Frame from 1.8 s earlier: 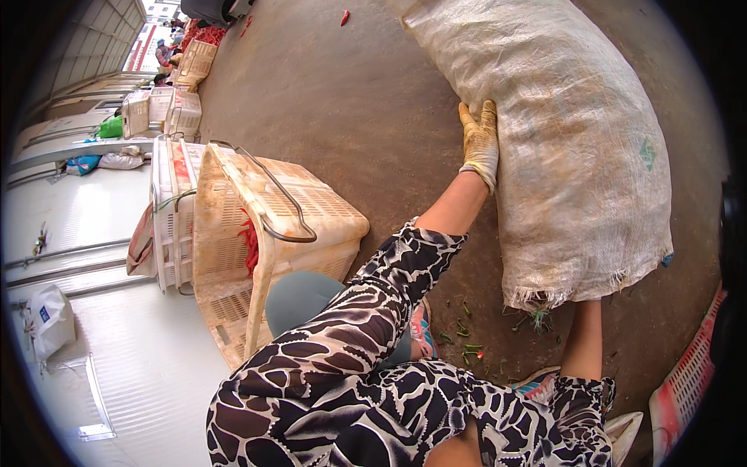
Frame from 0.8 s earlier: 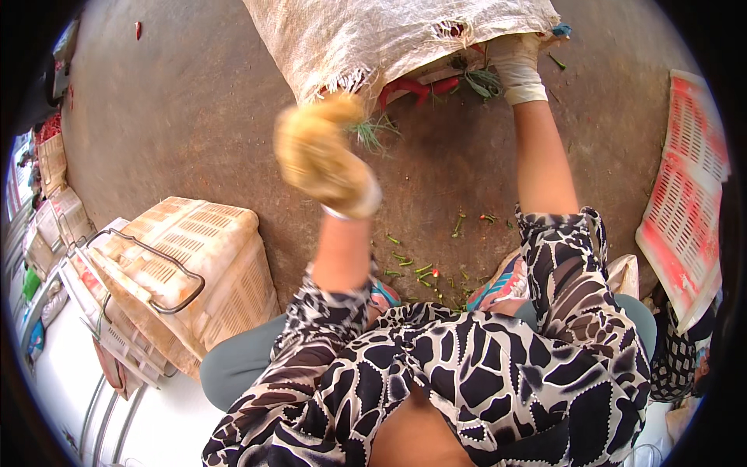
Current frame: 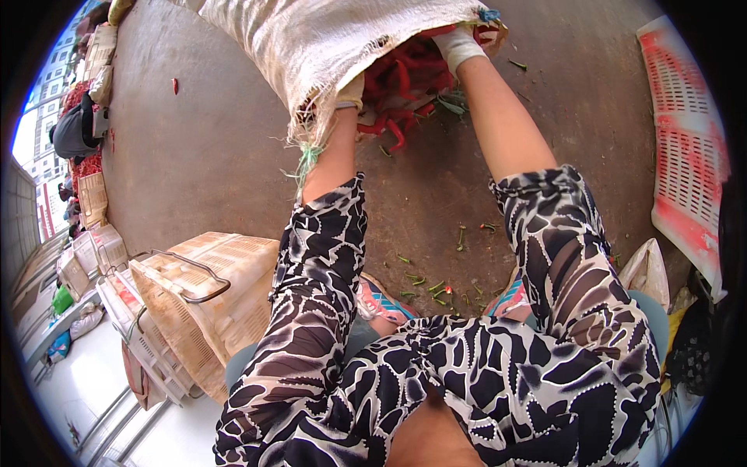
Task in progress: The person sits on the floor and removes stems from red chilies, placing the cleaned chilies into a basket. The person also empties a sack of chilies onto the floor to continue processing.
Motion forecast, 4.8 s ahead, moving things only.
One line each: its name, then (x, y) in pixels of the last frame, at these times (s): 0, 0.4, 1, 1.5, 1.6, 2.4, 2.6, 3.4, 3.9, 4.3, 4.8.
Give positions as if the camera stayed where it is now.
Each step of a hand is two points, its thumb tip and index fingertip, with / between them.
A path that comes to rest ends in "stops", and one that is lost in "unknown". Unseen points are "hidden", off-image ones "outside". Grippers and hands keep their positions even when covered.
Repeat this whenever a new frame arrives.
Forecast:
white woven sack: (338, 33) (334, 29) outside outside outside (309, 50) stops
pile of red chilies: (403, 82) (404, 97) (392, 97) (415, 100) (412, 105) (429, 111) (427, 110) (428, 133) stops
left hand: (352, 53)/(341, 39) (355, 41)/(343, 24) (369, 53)/(353, 31) (363, 78)/(349, 51) (360, 57)/(343, 35) (428, 79)/(397, 39) (436, 135)/(424, 105) (402, 204)/(395, 177) (406, 215)/(402, 194) (416, 212)/(412, 192) (416, 220)/(412, 204)
right hand: (415, 15)/(424, 3) (420, 26)/(428, 10) (401, 25)/(411, 22) (453, 58)/(449, 42) (417, 43)/(424, 24) (406, 91)/(412, 67) (433, 131)/(440, 109) (504, 240)/(510, 225) (483, 266)/(490, 256) (472, 254)/(481, 244) (450, 219)/(460, 210)

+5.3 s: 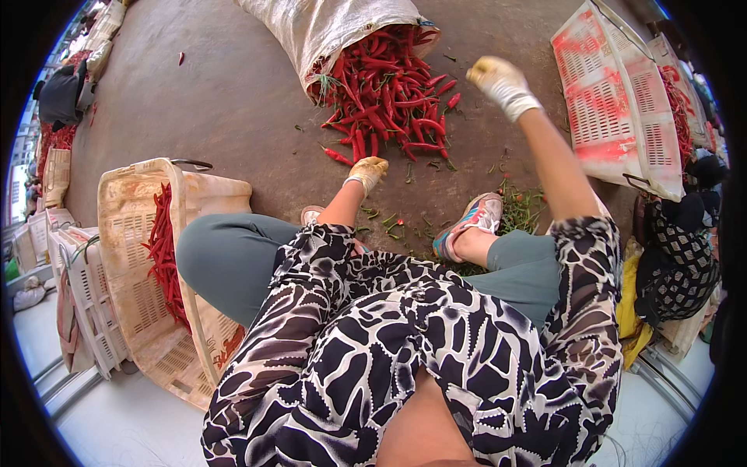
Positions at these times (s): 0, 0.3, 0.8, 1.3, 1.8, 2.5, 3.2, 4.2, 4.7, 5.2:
bunch of red chilies: hidden hidden (415, 149) (406, 157) (399, 161) (406, 180) (411, 188) (425, 165) (413, 153) (408, 140)
left hand: (386, 163)/(386, 163) (400, 157)/(402, 157) (401, 125)/(414, 133) (414, 154)/(408, 147) (396, 145)/(400, 156) (412, 164)/(413, 167) (420, 172)/(420, 178) (441, 161)/(434, 164) (426, 148)/(425, 138) (413, 128)/(410, 121)
right hand: (469, 73)/(479, 76) (436, 141)/(448, 135) (433, 153)/(441, 159) (429, 149)/(431, 141) (424, 183)/(423, 197) (418, 194)/(427, 191) (428, 202)/(435, 199) (432, 142)/(428, 145) (457, 94)/(454, 88) (432, 151)/(423, 143)

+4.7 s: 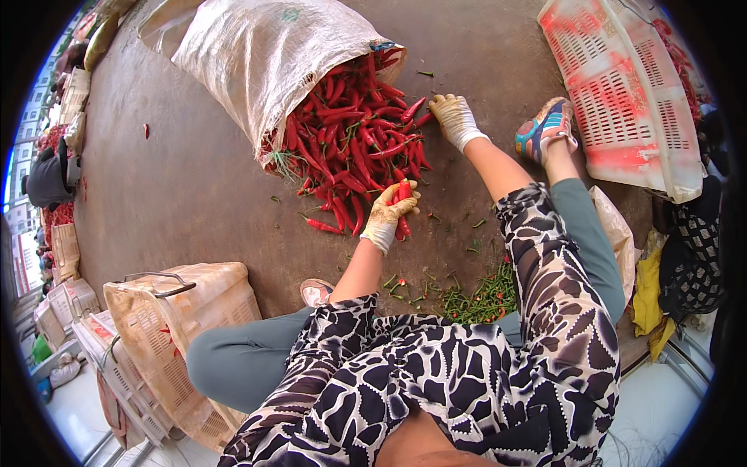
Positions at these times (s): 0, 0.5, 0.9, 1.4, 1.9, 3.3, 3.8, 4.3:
bunch of red chilies: (402, 208) (393, 197) (424, 227) (437, 230) (405, 233) (383, 212) (409, 235) (382, 214)
left hand: (415, 201)/(413, 185) (395, 184)/(391, 173) (442, 223)/(440, 211) (461, 233)/(459, 217) (415, 209)/(411, 211) (393, 188)/(390, 171) (428, 225)/(423, 226) (376, 194)/(379, 176)
right hand: (443, 113)/(438, 107) (423, 204)/(411, 195) (437, 201)/(431, 192) (448, 204)/(451, 210) (415, 124)/(401, 112) (394, 106)/(393, 102) (417, 197)/(417, 194) (392, 137)/(402, 134)

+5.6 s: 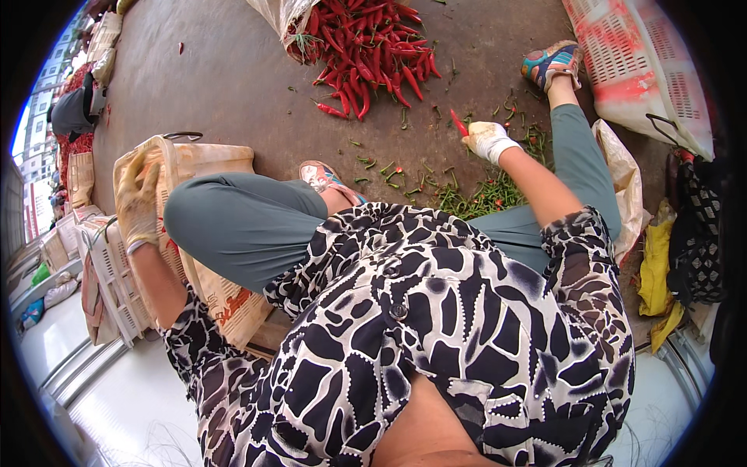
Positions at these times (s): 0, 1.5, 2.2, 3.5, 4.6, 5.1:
bunch of red chilies: (460, 124) (398, 117) (410, 111) (411, 100) (404, 125) (409, 121)
left hand: (164, 169)/(148, 156) (395, 103)/(399, 116) (407, 93)/(417, 105) (425, 107)/(422, 101) (417, 109)/(419, 102) (408, 94)/(410, 95)
right hand: (464, 141)/(472, 140) (442, 111)/(450, 114) (435, 112)/(440, 113) (452, 115)/(453, 117) (440, 73)/(437, 70) (437, 110)/(443, 104)

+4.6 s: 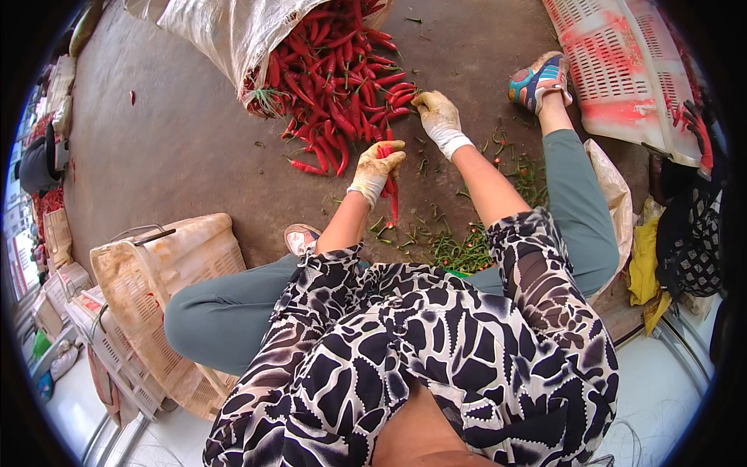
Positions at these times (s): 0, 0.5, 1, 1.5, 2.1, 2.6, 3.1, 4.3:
bunch of red chilies: (389, 175) (393, 169) (389, 160) (364, 178) (409, 208) (399, 204) (397, 198) (377, 190)
left hand: (402, 156)/(402, 146) (390, 141)/(392, 138) (374, 123)/(381, 124) (356, 146)/(366, 150) (421, 187)/(427, 182) (414, 183)/(411, 188) (403, 168)/(403, 174) (368, 164)/(375, 156)
right hand: (420, 106)/(417, 102) (422, 151)/(428, 144) (423, 165)/(421, 168) (418, 181)/(414, 183) (419, 174)/(419, 173) (446, 111)/(441, 106) (419, 191)/(420, 186) (410, 118)/(411, 109)

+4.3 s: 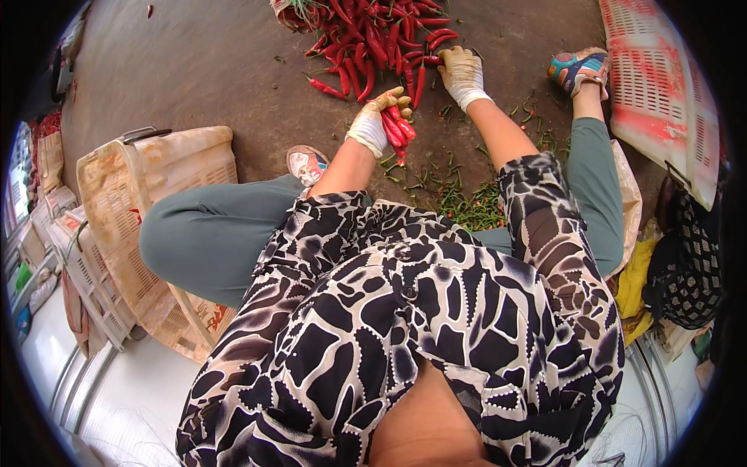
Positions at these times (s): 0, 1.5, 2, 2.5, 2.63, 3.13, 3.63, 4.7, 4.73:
bunch of red chilies: (396, 126) (383, 124) (403, 118) (414, 120) (419, 124) (417, 129) (414, 124) (400, 122) (402, 123)
left hand: (392, 97)/(400, 92) (385, 93)/(392, 86) (402, 87)/(403, 84) (411, 85)/(417, 78) (422, 90)/(422, 83) (418, 96)/(415, 91) (409, 91)/(410, 95) (401, 96)/(406, 97) (404, 97)/(410, 97)
right hand: (443, 66)/(446, 57) (416, 120)/(422, 114) (421, 115)/(421, 130) (426, 114)/(426, 120) (429, 120)/(435, 121) (417, 130)/(431, 129) (443, 140)/(450, 150) (432, 74)/(444, 72) (432, 87)/(441, 82)

